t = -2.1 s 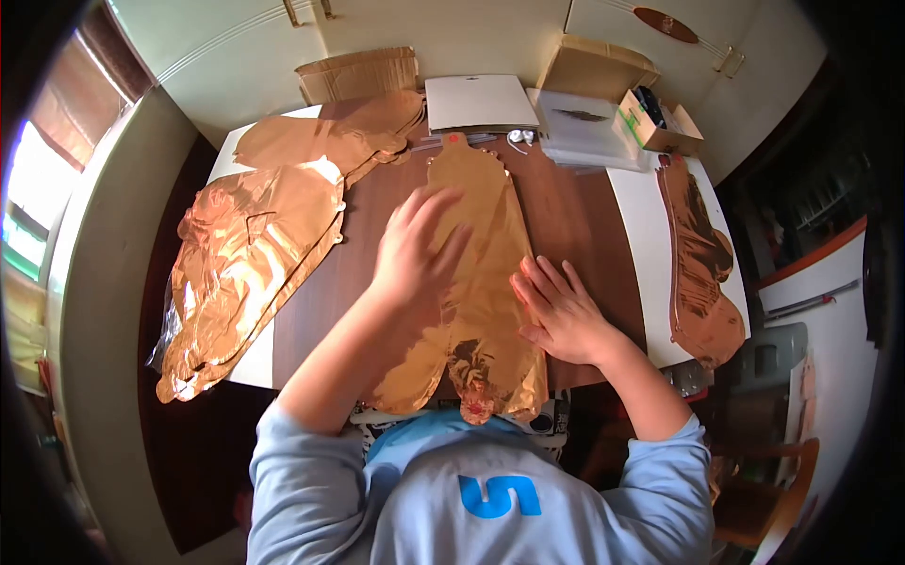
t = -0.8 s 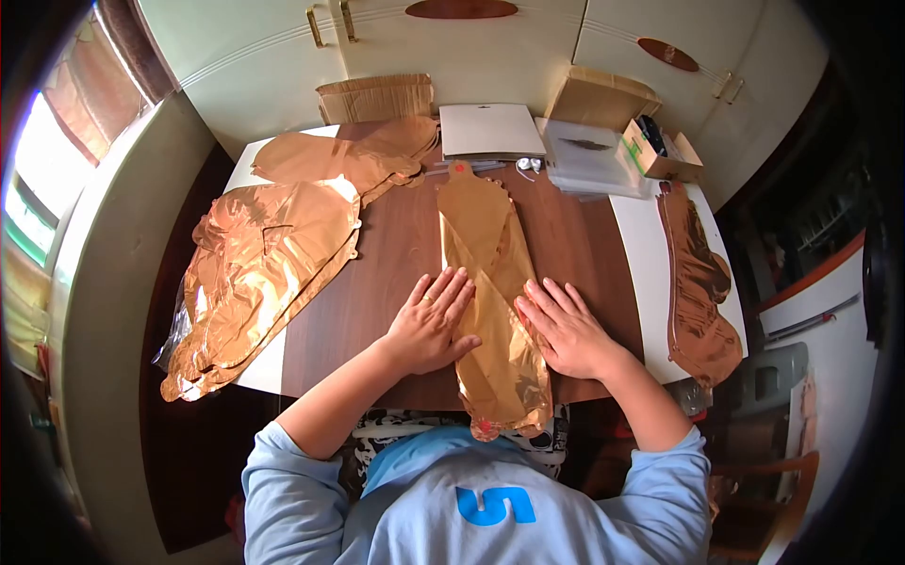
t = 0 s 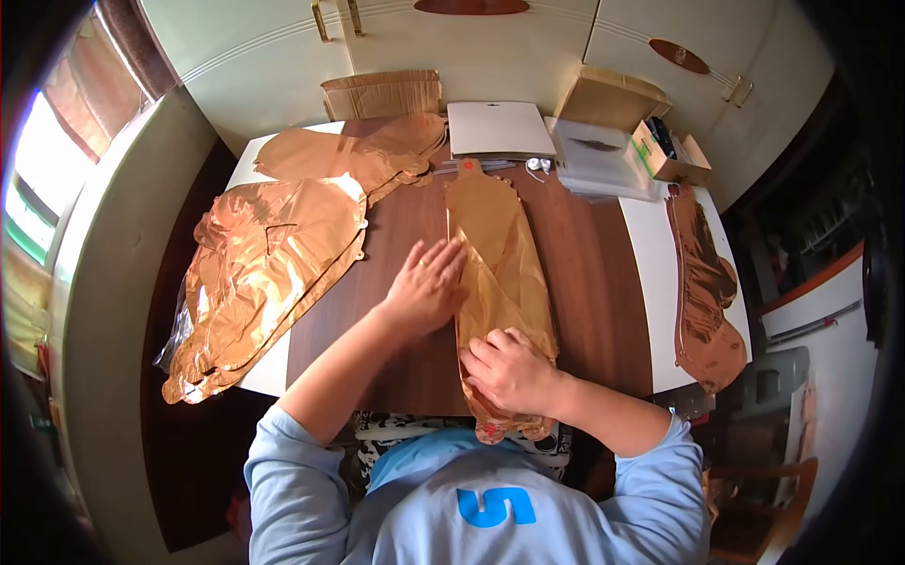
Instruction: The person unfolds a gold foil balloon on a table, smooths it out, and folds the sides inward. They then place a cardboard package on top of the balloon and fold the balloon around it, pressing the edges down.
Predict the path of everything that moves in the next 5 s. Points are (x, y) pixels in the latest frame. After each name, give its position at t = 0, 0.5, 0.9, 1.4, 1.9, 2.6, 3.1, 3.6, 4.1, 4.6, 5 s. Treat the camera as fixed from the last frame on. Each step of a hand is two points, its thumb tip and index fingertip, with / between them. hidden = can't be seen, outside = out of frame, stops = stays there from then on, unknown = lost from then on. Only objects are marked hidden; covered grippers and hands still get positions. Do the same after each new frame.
gold foil balloon: (501, 287) (497, 281) (493, 283) (502, 276) (497, 272) (497, 280) (502, 352) (511, 374) (502, 392) (510, 400) (511, 400)
FALL cardboard package card: (499, 129) (499, 129) (499, 129) (499, 129) (493, 121) (545, 89) (491, 294) (502, 312) (504, 330) (511, 337) (511, 337)
left hand: (463, 292)/(459, 249) (469, 284)/(460, 230) (487, 343)/(473, 279) (499, 345)/(488, 274) (499, 343)/(492, 282) (488, 345)/(476, 280) (454, 402)/(449, 374) (457, 396)/(480, 364) (438, 407)/(471, 379) (441, 416)/(478, 386) (465, 413)/(482, 391)
right hand: (475, 379)/(470, 360) (493, 349)/(491, 312) (501, 337)/(509, 284) (519, 162)/(526, 139) (513, 150)/(514, 149) (569, 121)/(569, 125) (577, 351)/(563, 346) (558, 408)/(546, 379) (545, 416)/(545, 405) (555, 416)/(553, 404) (551, 406)/(551, 390)

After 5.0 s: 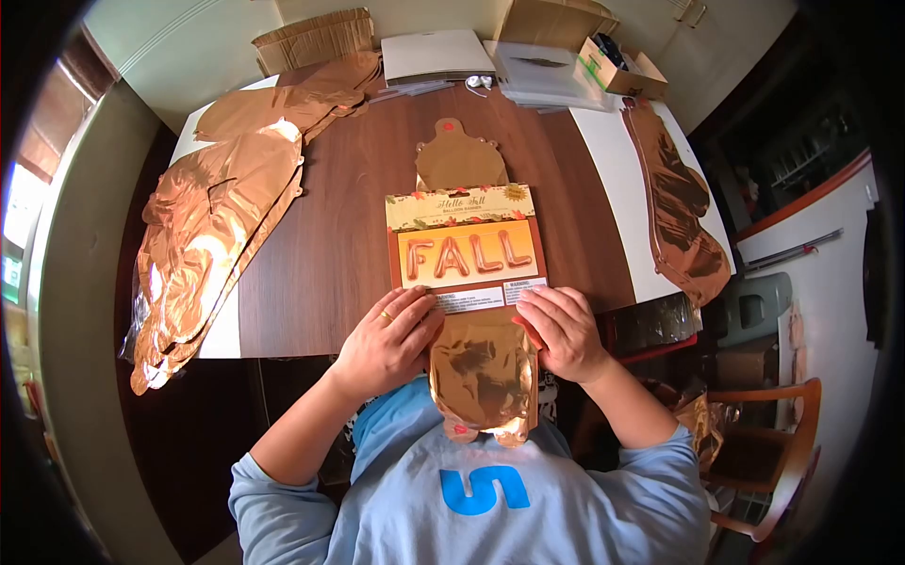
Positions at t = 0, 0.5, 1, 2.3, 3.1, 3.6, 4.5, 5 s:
gold foil balloon: (477, 319) (482, 325) (474, 237) (486, 222) (480, 233) (479, 232) (485, 236) (484, 237)
FALL cardboard package card: (467, 249) (474, 257) (468, 251) (579, 165) (579, 174) stops
left hand: (429, 343)/(443, 313) (431, 331)/(438, 318) (443, 313)/(436, 270) (483, 364)/(509, 300) (454, 363)/(462, 305) (455, 367)/(462, 305) (430, 347)/(429, 280) (418, 370)/(443, 320)
right hand: (525, 324)/(521, 304) (535, 323)/(531, 302) (540, 305)/(540, 265) (640, 160)/(639, 163) (536, 295)/(541, 290) (527, 293)/(531, 283) (532, 304)/(539, 310) (538, 306)/(542, 313)

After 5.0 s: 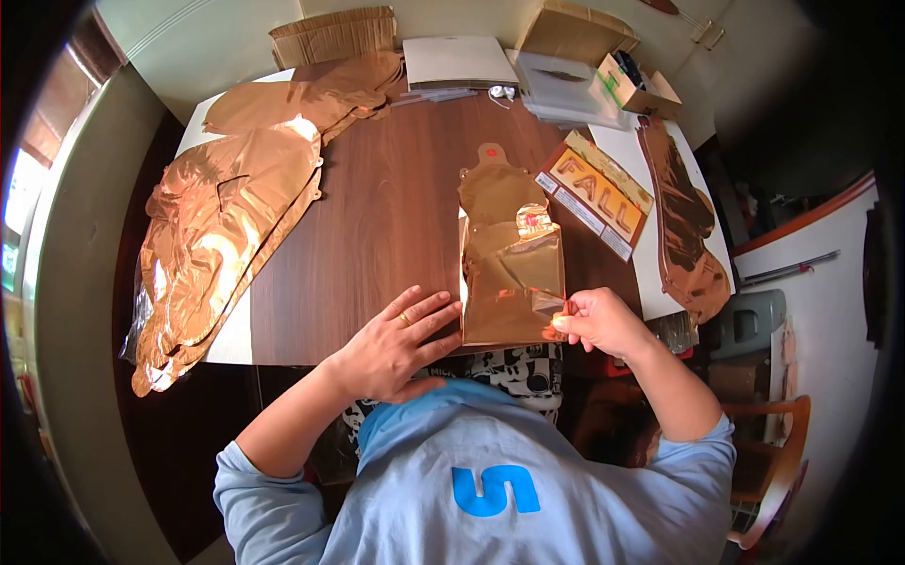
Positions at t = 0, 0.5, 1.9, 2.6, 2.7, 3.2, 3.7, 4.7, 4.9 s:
gold foil balloon: (509, 254) (512, 257) (499, 288) (496, 290) (497, 291) (501, 299) stops
FALL cardboard package card: (597, 191) (597, 191) (597, 191) (597, 191) (597, 191) (597, 191) (597, 191) (602, 229) (604, 253)
left hand: (439, 382)/(466, 334) (440, 385)/(466, 341) (454, 351)/(465, 336) (457, 360)/(470, 342) (459, 360)/(471, 343) (459, 357)/(472, 342) (461, 353)/(474, 341) (464, 365)/(474, 357) (462, 364)/(472, 355)
right hand: (554, 322)/(557, 328) (557, 323)/(561, 329) (544, 346)/(546, 334) (545, 347)/(538, 332) (547, 346)/(541, 331) (550, 352)/(548, 338) (548, 353)/(548, 336) (591, 331)/(619, 251) (621, 327)/(626, 285)

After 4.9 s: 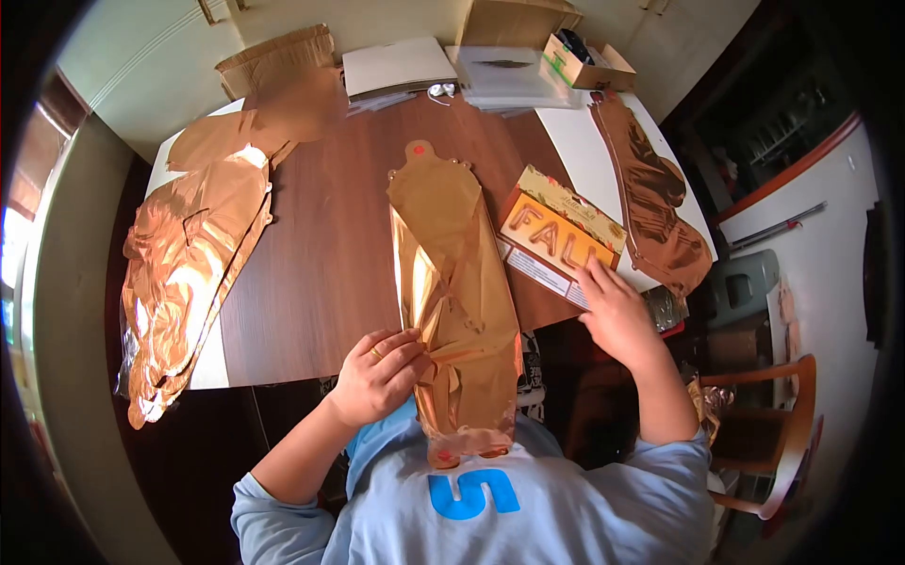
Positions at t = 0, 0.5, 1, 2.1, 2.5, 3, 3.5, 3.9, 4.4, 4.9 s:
gold foil balloon: (455, 299) (459, 338) (458, 344) (456, 355) (463, 358) (461, 358) (434, 268) (429, 255) (427, 248) (421, 199)
FALL cardboard package card: (560, 237) (458, 272) (452, 277) (449, 288) (453, 290) (448, 290) (437, 283) (433, 272) stops
left hand: (419, 367)/(426, 358) (417, 370)/(424, 361) (416, 367)/(423, 354) (405, 364)/(410, 349) (403, 364)/(412, 349) (405, 366)/(410, 351) (405, 350)/(392, 339) (444, 377)/(461, 326) (434, 376)/(442, 313) (460, 282)/(471, 221)
right hand: (588, 311)/(588, 267) (531, 322)/(521, 297) (506, 349)/(501, 335) (500, 365)/(493, 359) (507, 373)/(499, 361) (509, 362)/(501, 351) (489, 301)/(501, 270) (466, 363)/(464, 324) (445, 379)/(440, 318) (442, 388)/(431, 325)

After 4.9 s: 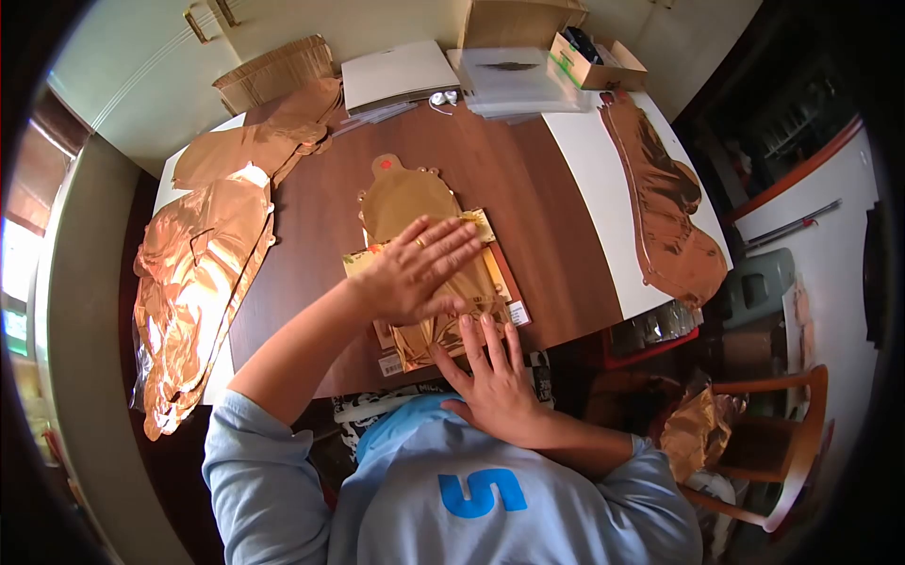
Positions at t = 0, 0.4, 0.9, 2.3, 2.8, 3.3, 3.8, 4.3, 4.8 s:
gold foil balloon: (421, 219) (420, 264) (421, 278) (433, 293) (452, 290) (430, 291) (450, 266) (458, 266) (464, 264)
FALL cardboard package card: (436, 294) (426, 288) (430, 290) (458, 310) (474, 315) (456, 327) (460, 307) (466, 305) (471, 304)
left hand: (462, 305)/(473, 241) (475, 379)/(472, 310) (446, 388)/(465, 351) (418, 433)/(392, 414) (452, 414)/(454, 370) (436, 411)/(420, 344) (427, 386)/(407, 332) (440, 377)/(440, 330) (438, 372)/(437, 325)
right hand: (446, 407)/(433, 348) (484, 328)/(489, 275) (479, 233)/(487, 232) (500, 363)/(493, 352) (528, 330)/(489, 335) (468, 398)/(456, 359) (441, 372)/(433, 324) (539, 318)/(546, 315) (538, 328)/(544, 328)

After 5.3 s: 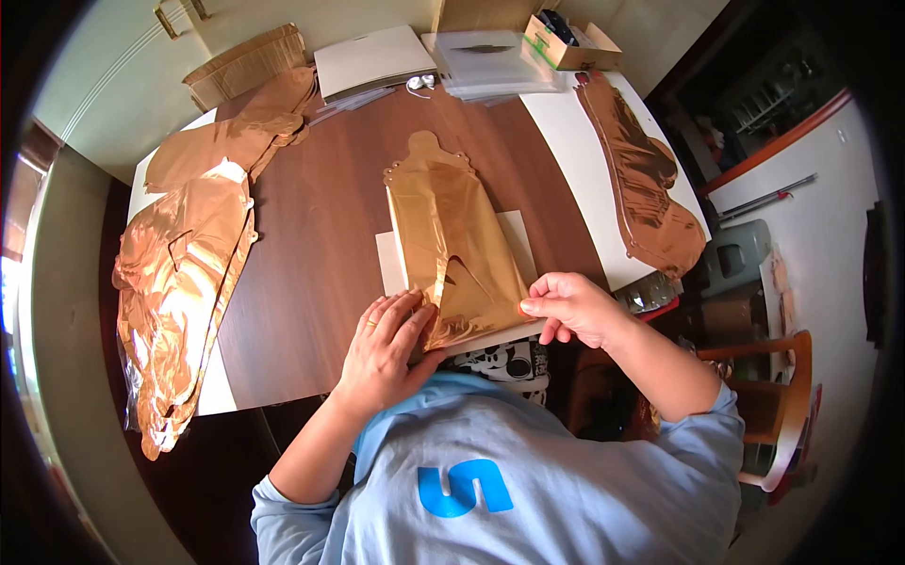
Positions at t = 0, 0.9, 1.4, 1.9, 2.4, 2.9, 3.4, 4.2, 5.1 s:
gold foil balloon: (451, 240) (444, 244) (439, 244) (445, 246) (454, 239) (451, 236) (448, 232) (444, 237) (433, 236)
left hand: (436, 356)/(430, 306) (410, 310)/(402, 286) (418, 319)/(392, 278) (426, 318)/(389, 271) (428, 312)/(391, 267) (428, 315)/(393, 268) (425, 314)/(391, 266) (432, 347)/(439, 321) (437, 317)/(429, 265)
right hand: (523, 300)/(527, 305) (524, 287)/(534, 293) (518, 293)/(527, 300) (529, 289)/(539, 290) (535, 287)/(545, 288) (475, 374)/(463, 319) (464, 381)/(446, 329) (469, 353)/(484, 287) (442, 344)/(468, 274)

